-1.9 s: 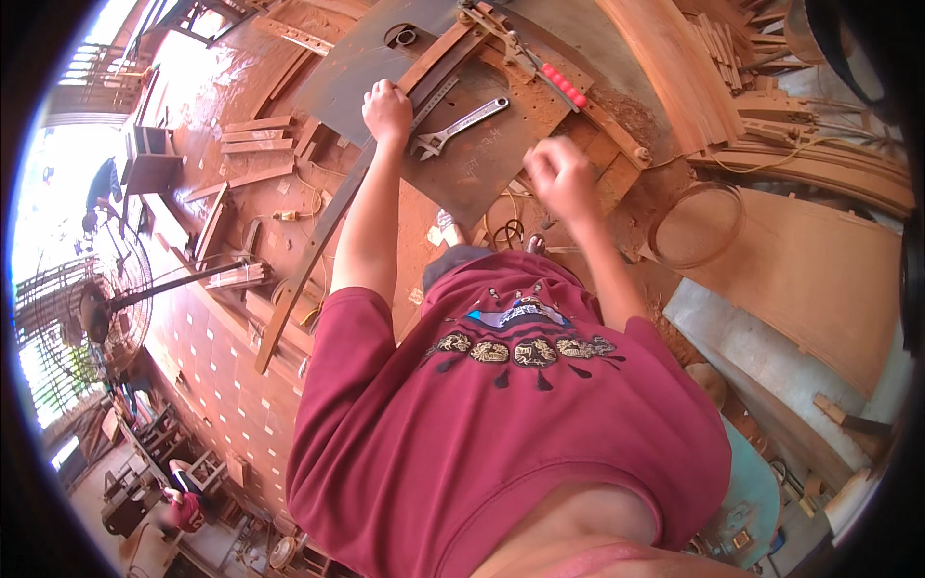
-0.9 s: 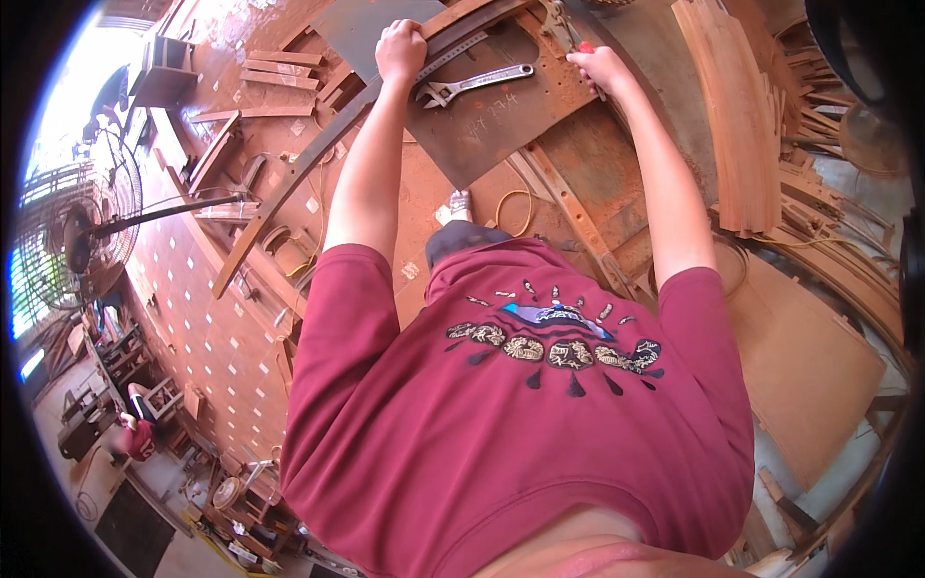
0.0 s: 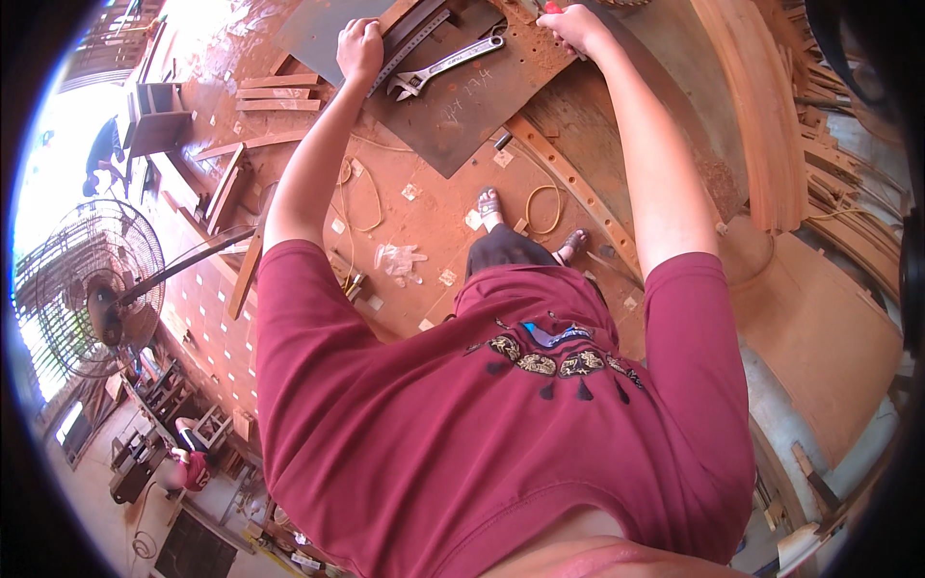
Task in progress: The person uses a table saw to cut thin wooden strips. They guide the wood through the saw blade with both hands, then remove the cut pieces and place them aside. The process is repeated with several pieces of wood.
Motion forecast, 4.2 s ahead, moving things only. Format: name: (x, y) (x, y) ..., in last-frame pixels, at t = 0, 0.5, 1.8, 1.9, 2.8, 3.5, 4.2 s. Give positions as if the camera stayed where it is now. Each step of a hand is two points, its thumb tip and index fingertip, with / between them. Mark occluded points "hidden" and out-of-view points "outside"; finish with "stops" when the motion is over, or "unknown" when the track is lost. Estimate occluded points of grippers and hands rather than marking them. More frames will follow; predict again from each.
short curved wooden strip: (393, 14) (447, 12) (546, 90) (532, 72) (317, 118) (479, 384) (507, 334)
sliding metal saw table with long wooden fence: (431, 61) (468, 78) (548, 167) (535, 148) (551, 161) stops
red-handled toggle clamp: (546, 7) (566, 21) (656, 121) (642, 101) (587, 29) (621, 44) (679, 80)
left hand: (374, 23)/(379, 21) (416, 37)/(407, 43) (519, 117)/(497, 118) (508, 104)/(483, 100) (304, 161)/(284, 169) (484, 391)/(487, 396) (508, 335)/(501, 340)
right hand: (538, 21)/(556, 36) (571, 52)/(587, 65) (650, 146)/(659, 159) (638, 127)/(650, 139) (618, 55)/(615, 49) (658, 68)/(664, 68) (720, 114)/(718, 101)

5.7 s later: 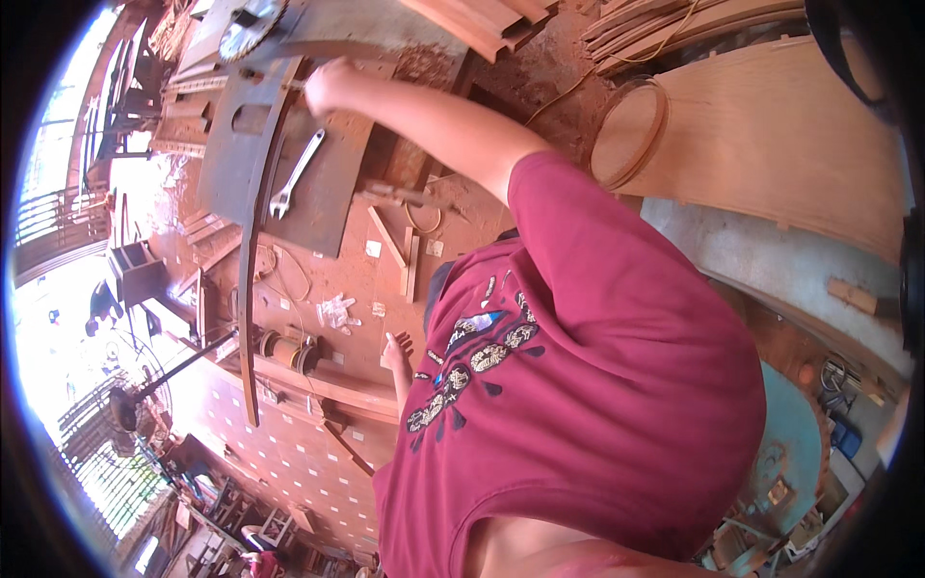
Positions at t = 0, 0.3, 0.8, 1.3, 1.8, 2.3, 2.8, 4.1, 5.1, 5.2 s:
left hand: (388, 328)/(408, 329) (432, 280)/(443, 286) (484, 189)/(488, 190) (534, 96)/(536, 100) outside/(496, 3) outside outside outside outside outside
right hand: (319, 107)/(319, 98) (472, 144)/(466, 143) (594, 115)/(593, 122) outside outside outside outside outside outside outside

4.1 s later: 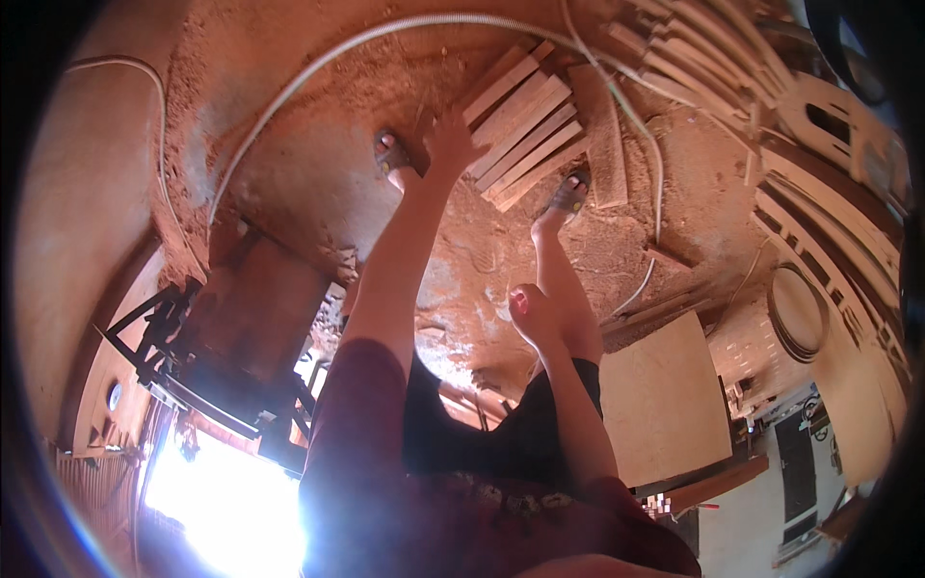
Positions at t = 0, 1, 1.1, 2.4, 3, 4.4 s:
bundle of curved wooden strips: (488, 90) (494, 101) (494, 99) (291, 448) (306, 493) (282, 442)
left hand: (487, 153)/(453, 105) (491, 141)/(471, 111) (495, 140)/(474, 110) (310, 498)/(294, 452) (338, 536)/(318, 501) (426, 473)/(433, 475)
right hand: (516, 297)/(519, 290) (531, 300)/(536, 290) (534, 300)/(539, 290) (712, 169)/(707, 166) (368, 525)/(322, 507) (382, 484)/(345, 454)

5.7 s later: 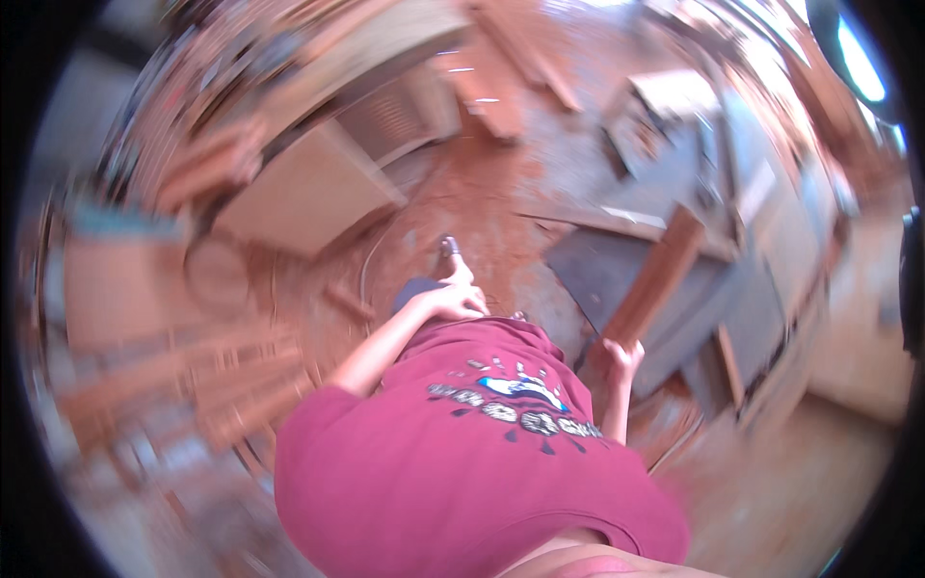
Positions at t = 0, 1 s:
bundle of curved wooden strips: (646, 293) (323, 205)
left hand: (479, 322)/(484, 318) (370, 324)/(374, 317)
right hand: (607, 340)/(611, 325) (356, 270)/(361, 258)

